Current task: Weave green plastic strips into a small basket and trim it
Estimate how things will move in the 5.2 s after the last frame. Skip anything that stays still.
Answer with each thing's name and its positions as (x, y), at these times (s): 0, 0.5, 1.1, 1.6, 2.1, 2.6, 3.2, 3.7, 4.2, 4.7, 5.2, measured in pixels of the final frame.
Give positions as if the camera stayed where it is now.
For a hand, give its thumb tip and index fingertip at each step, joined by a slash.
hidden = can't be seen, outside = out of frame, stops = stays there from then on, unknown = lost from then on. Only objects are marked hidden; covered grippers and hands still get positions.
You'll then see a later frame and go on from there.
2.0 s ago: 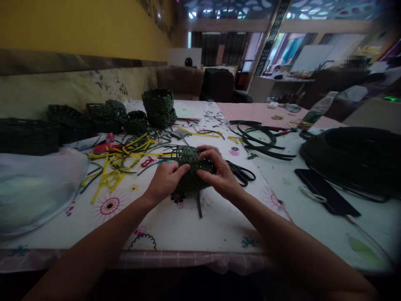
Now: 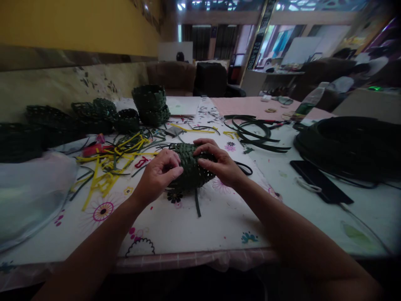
right hand: (198, 162)/(196, 158) (196, 164)/(196, 159) (199, 166)/(200, 161) (199, 169)/(198, 161) (200, 169)/(199, 161) (197, 168)/(200, 160) (199, 168)/(201, 160) (197, 170)/(198, 161) stops

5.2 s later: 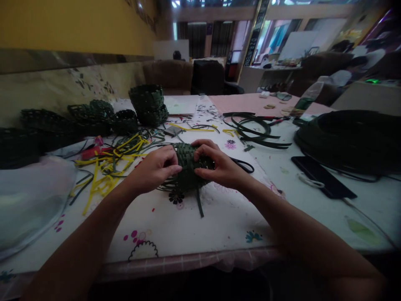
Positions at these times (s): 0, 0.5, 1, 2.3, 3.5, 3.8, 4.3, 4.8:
left hand: (181, 167)/(172, 172) (184, 166)/(179, 174) (193, 167)/(190, 176) (192, 166)/(187, 176) (193, 164)/(187, 172) (189, 166)/(183, 175) (188, 166)/(183, 173) (187, 166)/(182, 171)
right hand: (197, 170)/(198, 163) (196, 168)/(195, 168) (204, 163)/(205, 167) (202, 160)/(198, 149) (202, 164)/(198, 153) (203, 162)/(199, 152) (202, 164)/(198, 153) (200, 165)/(201, 156)

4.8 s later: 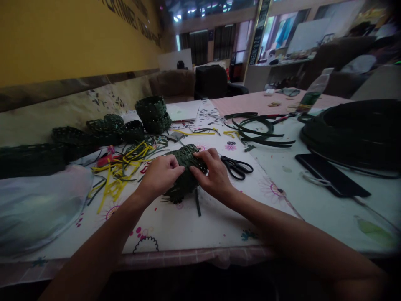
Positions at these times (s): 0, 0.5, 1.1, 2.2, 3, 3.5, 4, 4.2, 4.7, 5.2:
left hand: (182, 168)/(177, 172) (182, 166)/(177, 171) (182, 165)/(177, 162) (184, 167)/(187, 157) (183, 164)/(181, 174) (188, 164)/(183, 175) (188, 165)/(185, 173) (183, 166)/(183, 176) (185, 169)/(178, 183) (188, 168)/(189, 178)
right hand: (193, 167)/(194, 159) (194, 166)/(194, 158) (193, 166)/(194, 158) (191, 165)/(193, 147) (194, 163)/(195, 148) (195, 165)/(195, 149) (194, 165)/(194, 149) (194, 164)/(194, 149) (196, 160)/(193, 151) (195, 160)/(192, 151)

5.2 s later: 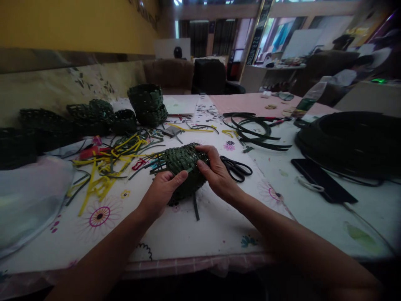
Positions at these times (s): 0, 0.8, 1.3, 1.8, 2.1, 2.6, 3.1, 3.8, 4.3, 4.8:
left hand: (192, 170)/(190, 180) (183, 170)/(174, 186) (186, 171)/(170, 188) (192, 173)/(194, 176) (193, 171)/(192, 178) (191, 174)/(189, 184) unknown
right hand: (199, 161)/(195, 150) (200, 159)/(197, 148) (199, 162)/(196, 150) (199, 162)/(194, 151) (199, 163)/(194, 151) (198, 164)/(194, 152) (198, 163)/(193, 152) (197, 163)/(193, 150) (199, 161)/(196, 148) (206, 155)/(195, 148)

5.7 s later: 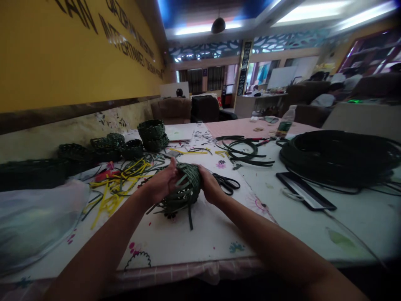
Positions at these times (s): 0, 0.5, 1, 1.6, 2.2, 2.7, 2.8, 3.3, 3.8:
unfinished green woven basket: (182, 187) (188, 183) (181, 181) (176, 182) (175, 178) (165, 177) (167, 177) (179, 175) (187, 182)
left hand: (180, 158)/(191, 172) (164, 159)/(163, 152) (158, 168)/(143, 150) (158, 173)/(150, 157) (175, 183)/(171, 178) (170, 186)/(170, 185) (173, 187)/(173, 186) (183, 195)/(188, 194) (189, 206)/(193, 204)
right hand: (199, 165)/(190, 165) (197, 169)/(195, 172) (195, 171)/(194, 174) (194, 172)/(196, 164) (190, 177)/(193, 167) (182, 187)/(186, 184) (186, 183)/(185, 174) (189, 185)/(187, 187) (210, 204)/(206, 200)

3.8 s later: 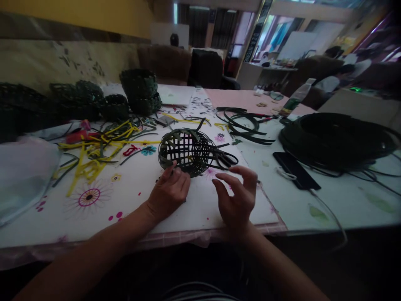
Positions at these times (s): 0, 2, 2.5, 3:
unfinished green woven basket: (185, 152) (174, 164) (165, 162) (159, 156)
left hand: (186, 179)/(190, 177) (152, 150)/(161, 151) unknown
right hand: (212, 179)/(210, 174) (200, 178)/(199, 183) (194, 177)/(197, 181) (188, 179)/(197, 179)

